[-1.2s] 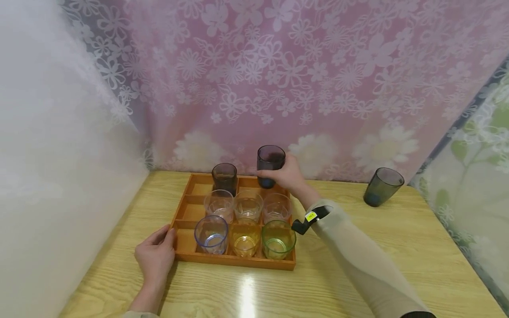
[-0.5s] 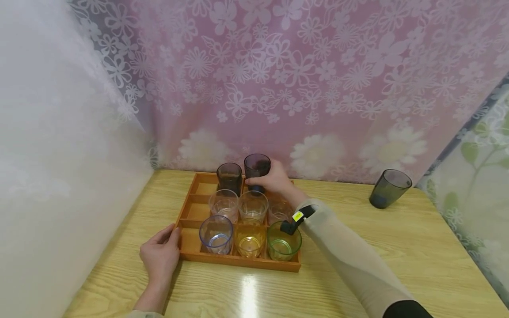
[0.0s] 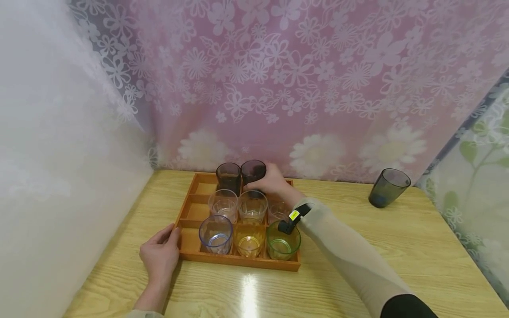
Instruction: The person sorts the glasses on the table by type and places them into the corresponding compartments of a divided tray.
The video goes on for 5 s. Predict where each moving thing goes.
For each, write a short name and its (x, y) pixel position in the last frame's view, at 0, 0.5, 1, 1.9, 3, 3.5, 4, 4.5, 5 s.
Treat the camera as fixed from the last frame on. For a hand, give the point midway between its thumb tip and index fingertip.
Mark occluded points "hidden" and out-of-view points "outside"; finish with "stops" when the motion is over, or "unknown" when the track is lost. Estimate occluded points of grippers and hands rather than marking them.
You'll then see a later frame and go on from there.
right hand: (254, 178) (255, 180) (254, 177) (291, 175) (363, 188) (393, 198) (408, 199) (401, 187) (393, 179)

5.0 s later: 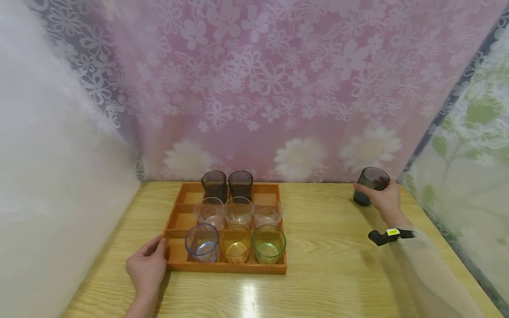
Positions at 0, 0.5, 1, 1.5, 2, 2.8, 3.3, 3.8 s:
dark gray glass: (370, 186) (370, 187) (365, 183) (328, 174) (294, 170) (270, 179) (265, 183) (265, 185)
right hand: (374, 179) (374, 179) (364, 175) (324, 171) (292, 168) (269, 178) (263, 184) (262, 187)

